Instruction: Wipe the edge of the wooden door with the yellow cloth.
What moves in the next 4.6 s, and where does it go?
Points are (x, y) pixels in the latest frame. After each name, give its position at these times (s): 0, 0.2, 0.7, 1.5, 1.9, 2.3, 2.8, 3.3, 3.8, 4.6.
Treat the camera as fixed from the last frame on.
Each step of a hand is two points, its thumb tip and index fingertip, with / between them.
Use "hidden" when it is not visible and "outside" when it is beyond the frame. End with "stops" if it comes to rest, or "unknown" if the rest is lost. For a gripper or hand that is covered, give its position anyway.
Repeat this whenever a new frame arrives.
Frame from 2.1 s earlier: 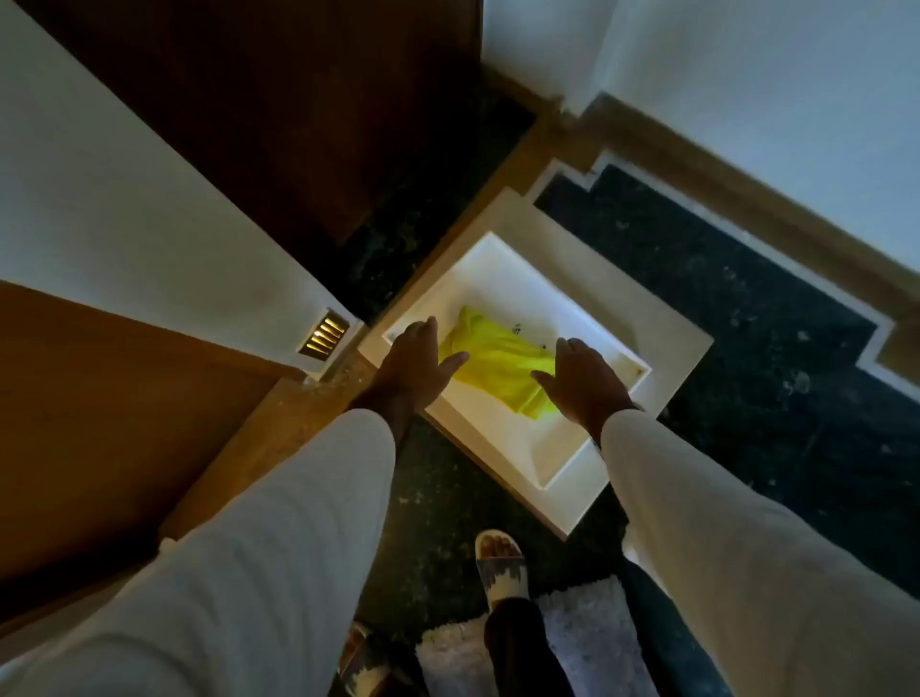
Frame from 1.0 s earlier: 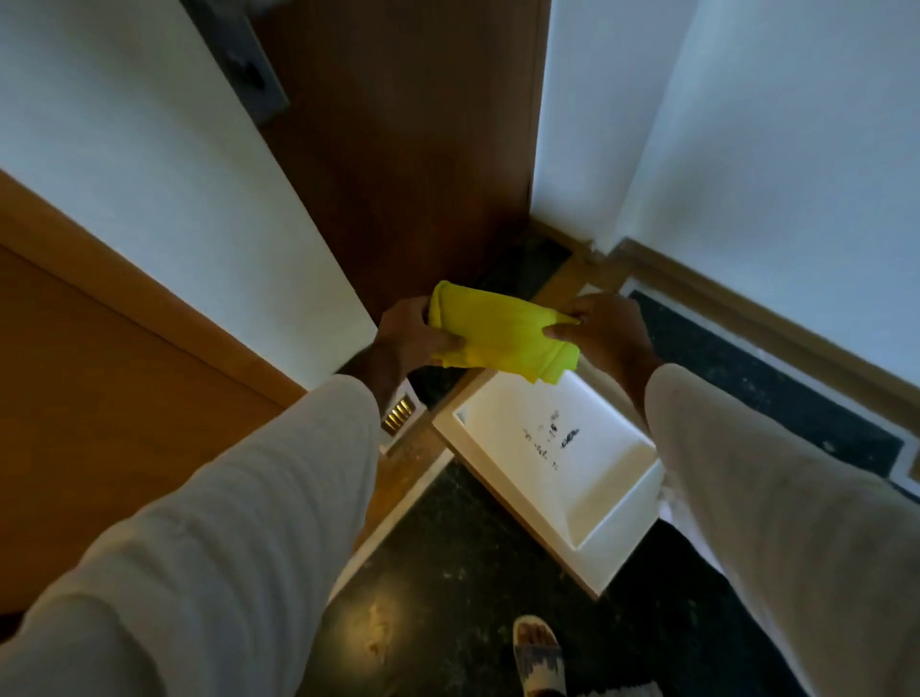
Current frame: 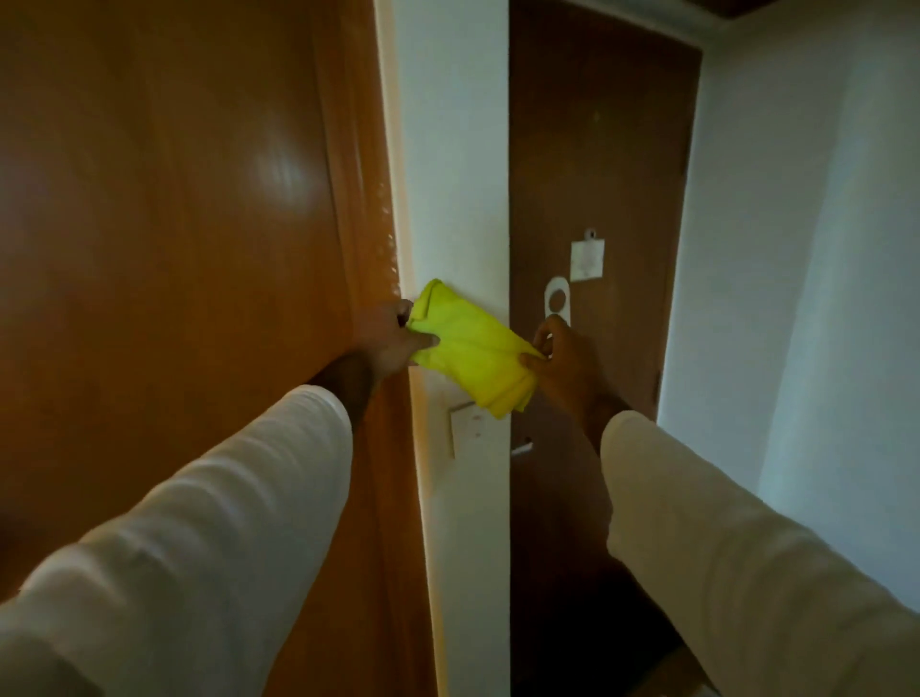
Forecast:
yellow cloth: (473, 348) (412, 286) (361, 192) (344, 187) (351, 263) (367, 389) (335, 116) (354, 280) (354, 291) (351, 265)
left hand: (431, 347)/(425, 324) (376, 269)/(365, 257) (357, 143)/(333, 125) (294, 208)/(268, 145) (300, 214)/(269, 143) stops
right hand: (524, 359)/(536, 351) (467, 310)/(477, 310) (393, 236)/(385, 199) (338, 172)/(360, 139) (333, 266)/(369, 223) (359, 398)/(388, 361) (325, 115)/(354, 65) (351, 280)/(375, 241) (355, 294)/(375, 254) (352, 269)/(372, 227)

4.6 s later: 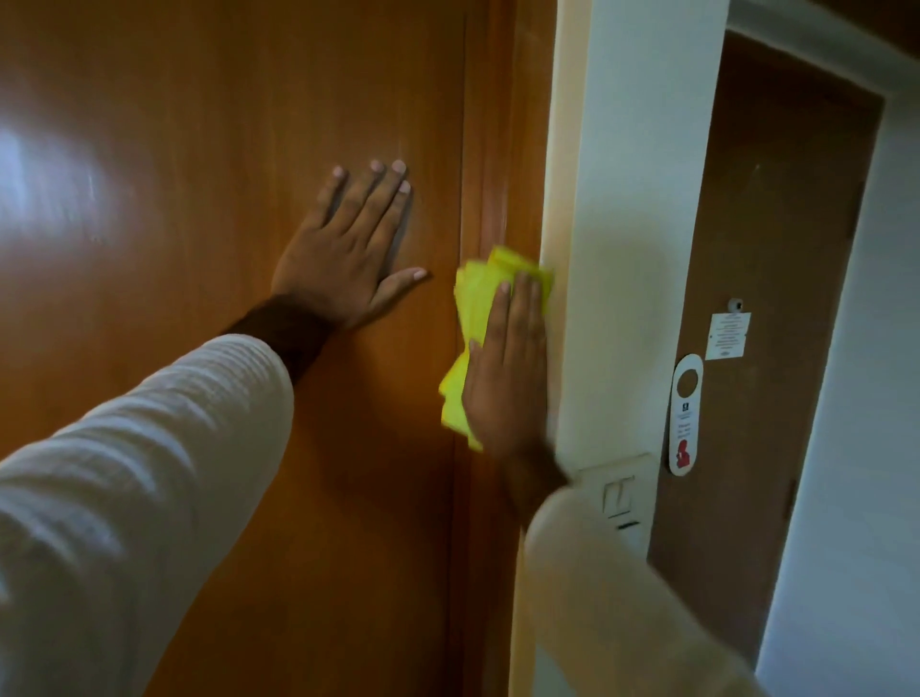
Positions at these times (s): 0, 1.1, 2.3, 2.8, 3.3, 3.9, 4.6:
yellow cloth: (479, 335) (487, 139) (490, 108) (477, 454) (485, 275) (486, 251) (494, 268)
left hand: (423, 264)/(398, 170) (424, 265)/(400, 170) (423, 266)/(399, 172) (424, 266)/(399, 171) (427, 267)/(399, 173) (486, 182)/(477, 175) (493, 218)/(480, 210)
right hand: (474, 338)/(512, 287) (489, 139)/(521, 73) (488, 113)/(525, 43) (470, 461)/(502, 420) (477, 273)/(515, 216) (499, 252)/(512, 215) (505, 277)/(534, 231)

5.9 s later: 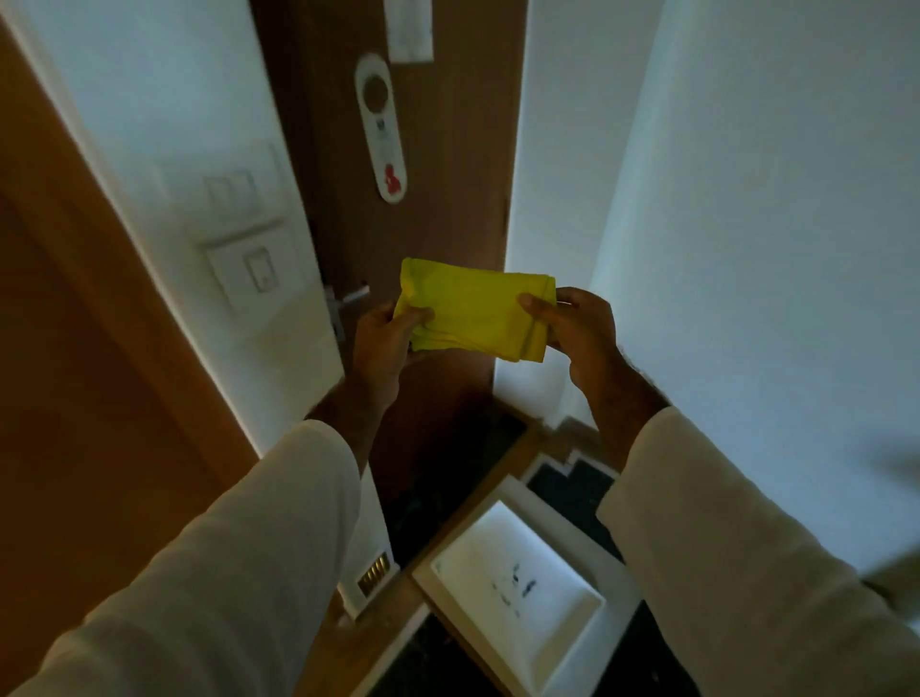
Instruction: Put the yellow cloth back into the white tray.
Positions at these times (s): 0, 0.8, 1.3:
yellow cloth: (477, 309) (517, 563) (517, 606)
left hand: (431, 314)/(431, 300) (490, 550)/(479, 535) (492, 593)/(480, 582)
right hand: (520, 295)/(534, 299) (541, 570)/(552, 578) (541, 614)/(556, 613)

